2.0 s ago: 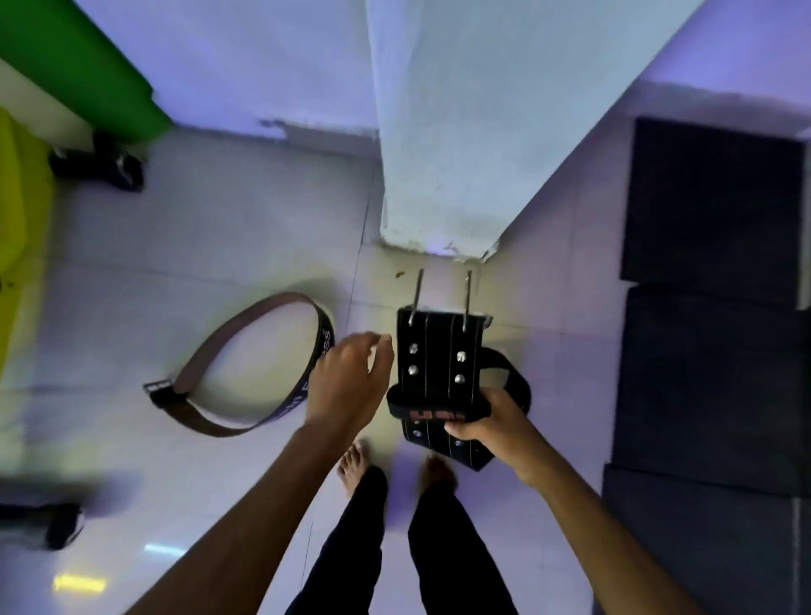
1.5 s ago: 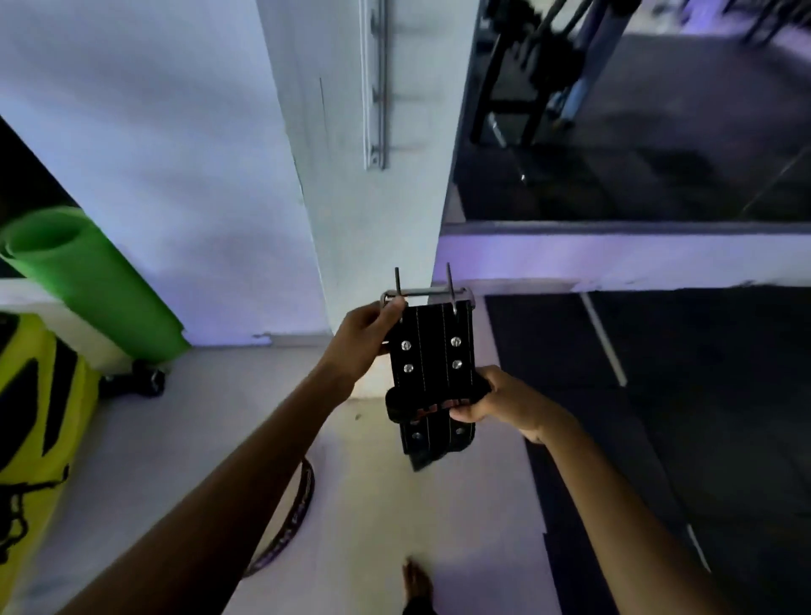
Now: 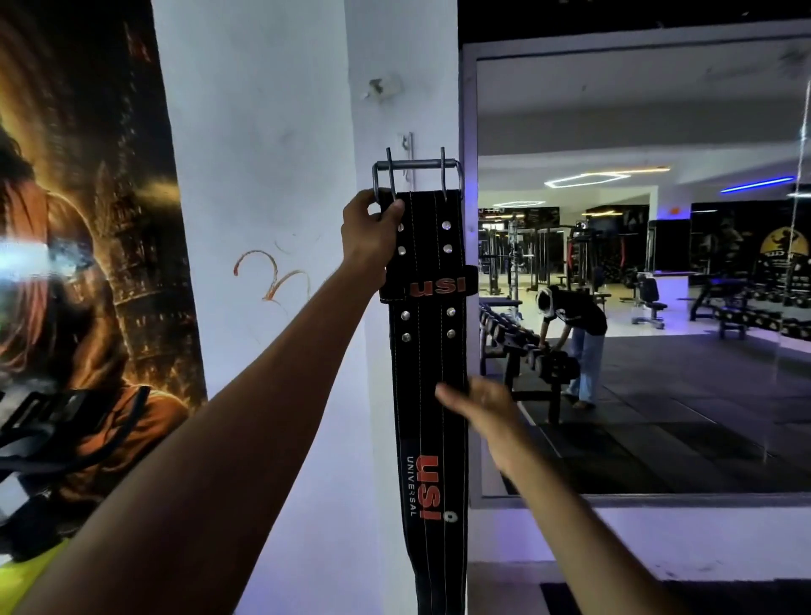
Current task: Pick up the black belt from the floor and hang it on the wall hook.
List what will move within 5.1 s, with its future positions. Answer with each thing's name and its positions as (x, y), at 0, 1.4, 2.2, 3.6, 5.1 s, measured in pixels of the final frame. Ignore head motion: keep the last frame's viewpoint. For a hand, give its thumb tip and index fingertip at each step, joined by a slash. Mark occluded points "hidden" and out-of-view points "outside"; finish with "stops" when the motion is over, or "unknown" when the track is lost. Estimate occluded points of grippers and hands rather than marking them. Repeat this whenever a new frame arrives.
black USI weightlifting belt: (431, 425) (426, 439) (461, 473) (404, 343) (406, 333)
left hand: (398, 204)/(397, 201) (418, 429)/(416, 419) (431, 445)/(434, 465) (397, 256)/(393, 256) (394, 273)/(390, 268)
right hand: (435, 394)/(440, 395) (446, 231)/(456, 218) (477, 262)/(494, 244) (426, 254)/(426, 254) (421, 269)/(432, 255)

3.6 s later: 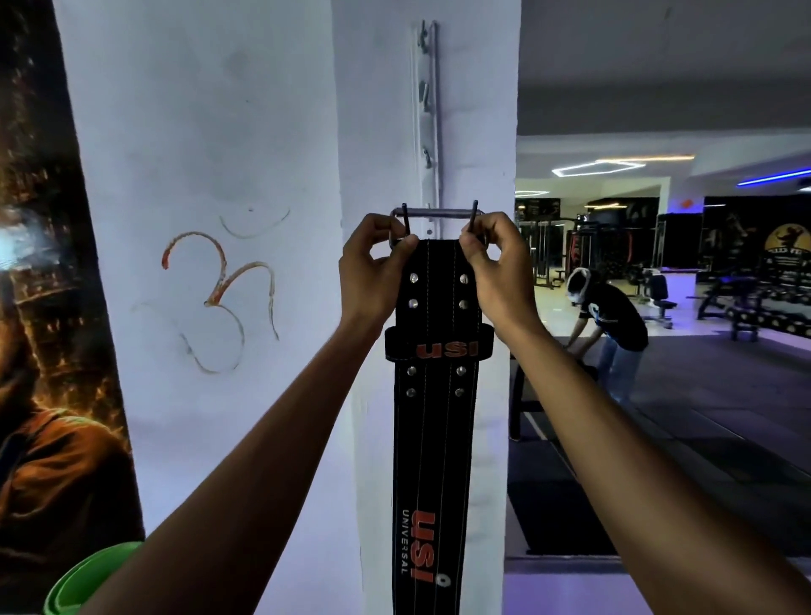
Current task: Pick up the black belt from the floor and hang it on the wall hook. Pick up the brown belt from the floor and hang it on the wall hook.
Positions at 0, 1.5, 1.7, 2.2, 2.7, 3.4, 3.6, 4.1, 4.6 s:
black USI weightlifting belt: (433, 463) (428, 417) (428, 420) (426, 473) stops
left hand: (409, 240)/(401, 240) (400, 272)/(392, 262) (402, 276)/(393, 267) (326, 554)/(334, 545) outside outside outside outside outside
right hand: (465, 238)/(465, 238) (448, 266)/(467, 242) (450, 273)/(463, 260) (416, 605)/(411, 576) outside outside outside outside outside

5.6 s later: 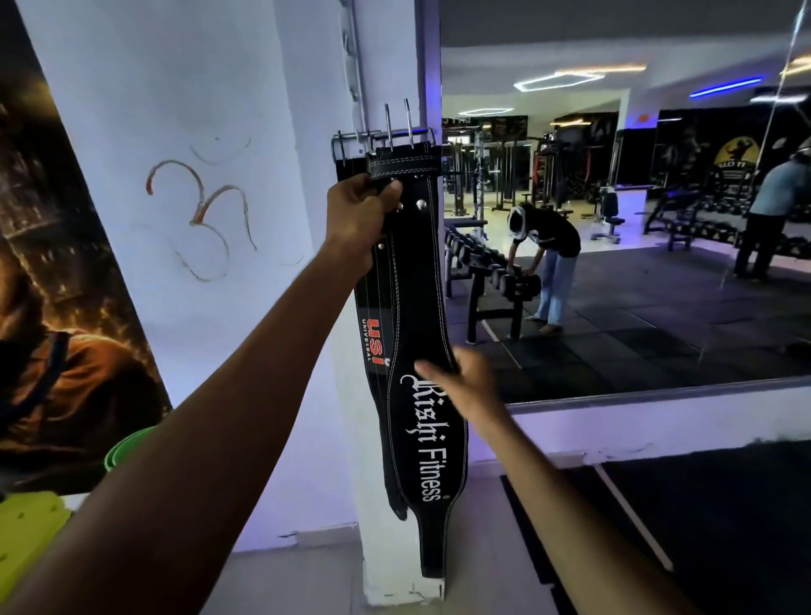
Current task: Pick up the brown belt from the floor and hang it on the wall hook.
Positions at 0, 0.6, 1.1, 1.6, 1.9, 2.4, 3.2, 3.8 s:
brown-lined Rishi Fitness belt: (424, 406) (406, 429) (407, 421) (403, 434) (402, 456) (406, 466) (431, 441) (427, 437)
left hand: (396, 190)/(396, 191) (377, 210)/(377, 199) (395, 403)/(395, 396) (383, 394)/(389, 384) (352, 217)/(357, 214) (372, 231)/(381, 219) (417, 246)/(412, 233) (415, 215)/(411, 206)
right hand: (415, 366)/(428, 373) (393, 185)/(413, 166) (405, 180)/(412, 150) (401, 210)/(412, 180) (395, 240)/(406, 205) (407, 237)/(397, 216) (434, 235)/(458, 219) (442, 355)/(447, 339)

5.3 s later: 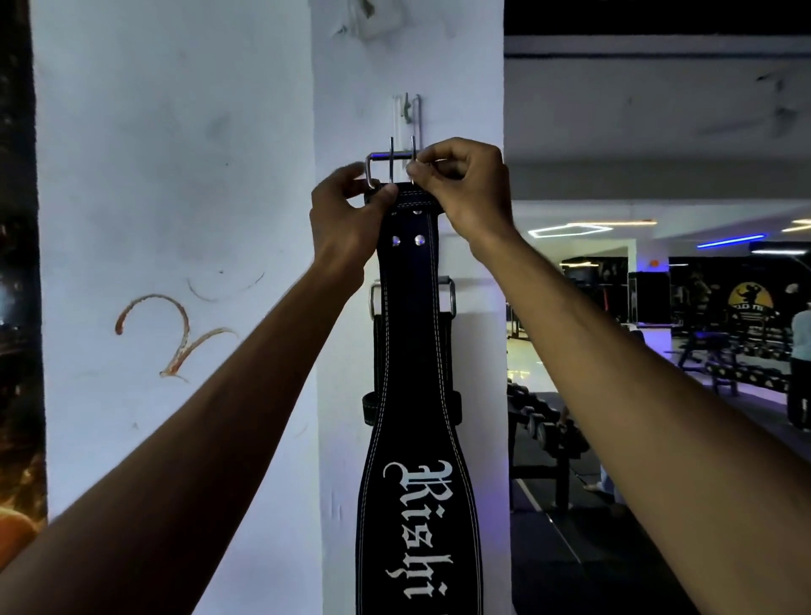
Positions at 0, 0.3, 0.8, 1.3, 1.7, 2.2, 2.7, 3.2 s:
brown-lined Rishi Fitness belt: (418, 495) (426, 456) (405, 450) (413, 453) (418, 453) (420, 458) (410, 461) (408, 470)
left hand: (394, 187)/(368, 172) (401, 174)/(403, 174) (399, 189)/(398, 195) (402, 175)/(388, 195) (392, 201)/(398, 200) (404, 203)/(391, 193) (400, 223)/(378, 197) (382, 331)/(387, 320)
right hand: (411, 168)/(420, 167) (416, 154)/(426, 156) (410, 171)/(420, 181) (410, 174)/(431, 168) (418, 211)/(436, 194) (427, 224)/(441, 202) (422, 236)/(441, 210) (423, 328)/(427, 303)

